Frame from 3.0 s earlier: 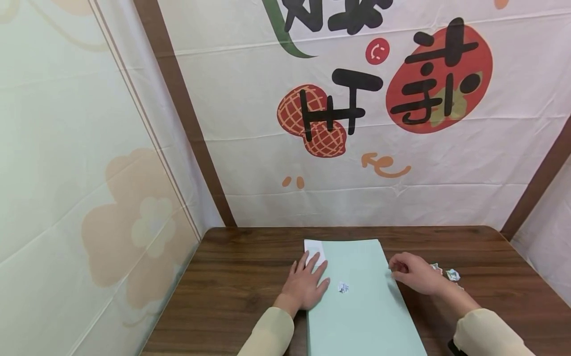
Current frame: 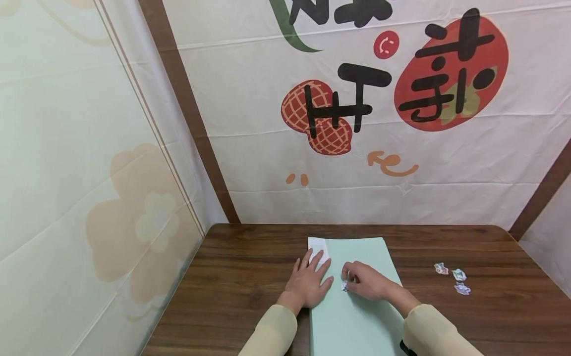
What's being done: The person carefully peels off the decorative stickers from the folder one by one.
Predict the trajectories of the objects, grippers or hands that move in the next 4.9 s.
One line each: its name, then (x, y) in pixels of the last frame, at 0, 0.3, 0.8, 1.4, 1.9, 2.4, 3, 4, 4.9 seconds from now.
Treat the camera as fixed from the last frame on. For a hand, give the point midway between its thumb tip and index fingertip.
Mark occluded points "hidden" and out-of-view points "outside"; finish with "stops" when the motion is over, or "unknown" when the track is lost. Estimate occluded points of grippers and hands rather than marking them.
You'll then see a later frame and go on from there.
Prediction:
white and purple cartoon sticker: (344, 287) (344, 287) (345, 293) (346, 292) (346, 291) (346, 290) (347, 292) (358, 291) (395, 284)
right hand: (332, 282) (331, 280) (333, 287) (334, 285) (334, 285) (336, 283) (335, 285) (345, 282) (382, 276)

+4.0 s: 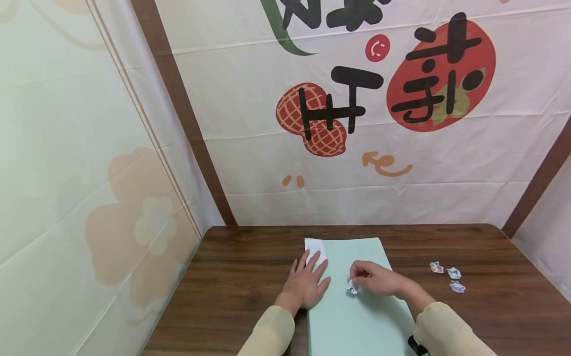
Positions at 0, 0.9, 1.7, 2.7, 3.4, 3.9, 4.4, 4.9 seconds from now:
white and purple cartoon sticker: (352, 288) (388, 281) (417, 281) (435, 279) (441, 283) stops
right hand: (340, 279) (375, 272) (404, 273) (422, 273) (429, 275) stops

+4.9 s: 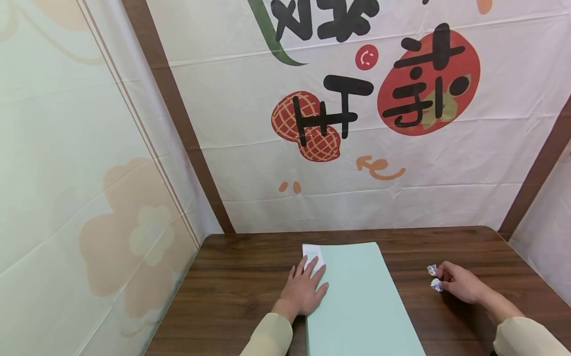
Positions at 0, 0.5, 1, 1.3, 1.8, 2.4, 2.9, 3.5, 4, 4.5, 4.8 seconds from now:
right hand: (426, 279) (425, 280) (422, 286) (425, 284) (432, 282) (422, 281) (378, 287) (365, 298) (361, 299) stops

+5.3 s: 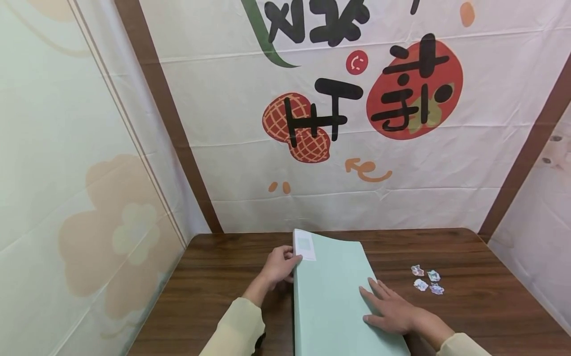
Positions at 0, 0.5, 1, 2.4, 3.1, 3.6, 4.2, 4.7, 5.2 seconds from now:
mint green folder: (339, 295) (340, 294) (337, 278) (330, 259) (330, 233) (336, 236) (339, 240) (334, 244) (335, 260)
pale lavender cartoon sticker: hidden hidden hidden hidden hidden (348, 254) (351, 258) (350, 254) (349, 266)
left hand: (288, 253) (286, 257) (281, 244) (285, 239) (296, 236) (291, 247) (296, 268) (286, 266) (285, 275)
right hand: (348, 302) (350, 295) (346, 271) (340, 291) (352, 271) (354, 265) (359, 263) (361, 259) (359, 274)

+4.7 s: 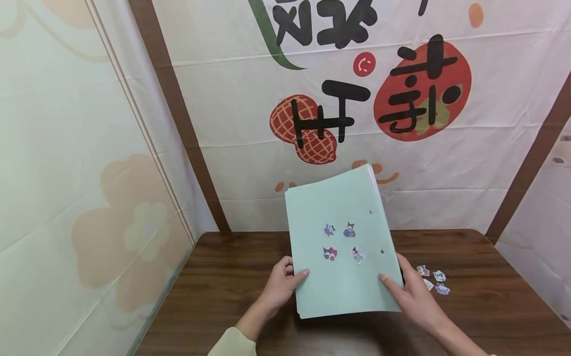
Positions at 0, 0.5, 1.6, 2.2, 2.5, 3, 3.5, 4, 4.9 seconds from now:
mint green folder: (342, 245) (342, 261) (337, 275) stops
pale lavender cartoon sticker: (358, 255) (357, 267) (350, 277) stops
left hand: (293, 267) (292, 276) (289, 284) (284, 282) (287, 278) (307, 285) (307, 286) unknown
right hand: (368, 260) (366, 276) (359, 285) (361, 286) (362, 287) (363, 287) (355, 275) (346, 273) (338, 275)

